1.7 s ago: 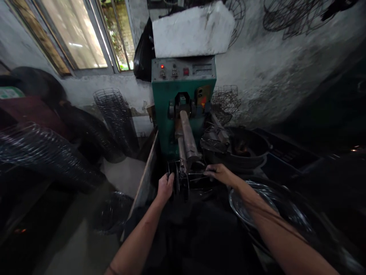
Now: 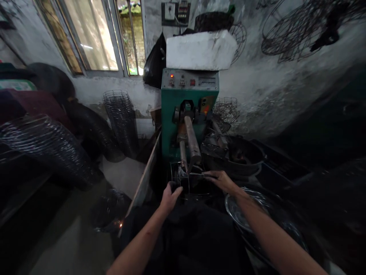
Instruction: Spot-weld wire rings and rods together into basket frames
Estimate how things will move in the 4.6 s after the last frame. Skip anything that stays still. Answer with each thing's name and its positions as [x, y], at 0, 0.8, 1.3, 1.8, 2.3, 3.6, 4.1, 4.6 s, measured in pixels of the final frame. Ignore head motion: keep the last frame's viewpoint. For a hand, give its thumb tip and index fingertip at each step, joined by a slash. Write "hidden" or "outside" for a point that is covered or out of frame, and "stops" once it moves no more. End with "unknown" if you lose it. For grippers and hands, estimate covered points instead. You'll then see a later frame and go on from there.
wire basket frame: [189, 180] [186, 180] [185, 179] [186, 177] [187, 179] [192, 181] [172, 209] [158, 206]
left hand: [180, 187]/[176, 186] [184, 184]/[179, 188] [183, 181]/[178, 185] [184, 179]/[179, 184] [184, 182]/[181, 183] [185, 189]/[182, 193] [147, 239]/[147, 232] [122, 195]/[126, 204]
right hand: [205, 178]/[201, 175] [200, 175]/[200, 178] [198, 173]/[199, 176] [199, 172]/[201, 174] unknown

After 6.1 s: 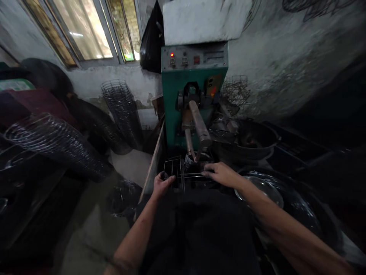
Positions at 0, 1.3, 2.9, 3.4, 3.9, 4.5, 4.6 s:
wire basket frame: [183, 174] [196, 166] [196, 167] [197, 166] [196, 167] [199, 169] [197, 171]
left hand: [174, 176]/[167, 180] [190, 164]/[184, 167] [189, 164]/[184, 168] [190, 164]/[183, 168] [189, 174]/[180, 169] [193, 177]/[188, 180] [191, 177]/[186, 182]
right hand: [202, 173]/[206, 176] [214, 162]/[217, 164] [214, 162]/[217, 164] [214, 162]/[217, 164] [220, 163]/[219, 161] [226, 170]/[222, 164] [219, 173]/[215, 171]

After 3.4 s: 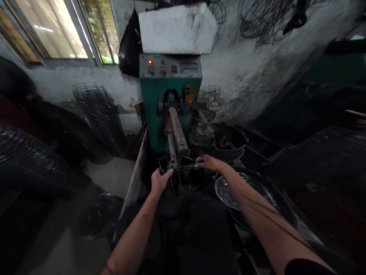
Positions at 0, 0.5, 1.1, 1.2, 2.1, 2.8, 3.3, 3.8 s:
left hand: [171, 170]/[166, 174] [170, 180]/[162, 175] [175, 183]/[170, 187] [173, 184]/[168, 189] [172, 181]/[167, 186] [173, 172]/[168, 178] [174, 173]/[168, 179] [176, 183]/[171, 188]
right hand: [194, 166]/[197, 167] [200, 166]/[199, 164] [205, 172]/[202, 167] [199, 176]/[195, 174] unknown

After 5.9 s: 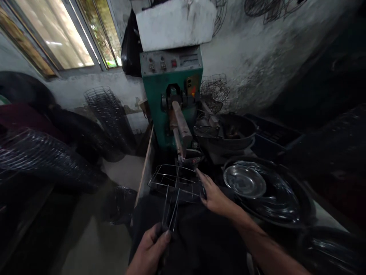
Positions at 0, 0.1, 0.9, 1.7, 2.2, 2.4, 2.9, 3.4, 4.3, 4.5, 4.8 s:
wire basket frame: [174, 191] [178, 193] [185, 194] [208, 167] [205, 161] [201, 159] [201, 161] [201, 160] [197, 158] stops
right hand: [202, 196]/[197, 168] [205, 199]/[201, 172] [209, 203]/[214, 171] [222, 183]/[237, 163] unknown

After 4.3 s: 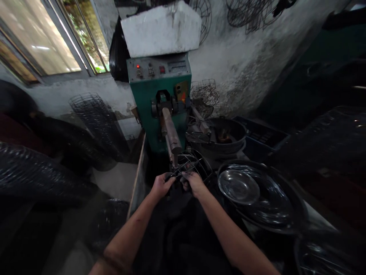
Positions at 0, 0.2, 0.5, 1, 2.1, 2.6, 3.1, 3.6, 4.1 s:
wire basket frame: [189, 168] [189, 168] [190, 168] [187, 167] [191, 170] [229, 175] [212, 188] [200, 187] [196, 179]
left hand: [175, 178]/[176, 179] [174, 176]/[175, 176] [174, 176]/[175, 177] [173, 174]/[175, 174] [175, 180]/[172, 175] [189, 177]/[186, 165] [218, 202]/[219, 203] [206, 220]/[200, 199] [186, 199]/[185, 192]

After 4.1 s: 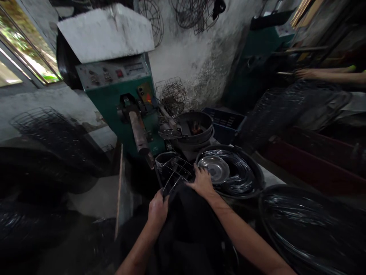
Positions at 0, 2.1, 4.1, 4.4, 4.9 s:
wire basket frame: [174, 174] [156, 177] [173, 166] [174, 166] [169, 166]
left hand: [168, 196]/[166, 190] [138, 178]/[132, 184] [160, 177]/[159, 182] [164, 180]/[163, 183] [158, 179]/[158, 181]
right hand: [186, 180]/[194, 163] [173, 177]/[168, 171] [199, 167]/[199, 172] [169, 176]/[171, 179] [162, 174]/[164, 178]

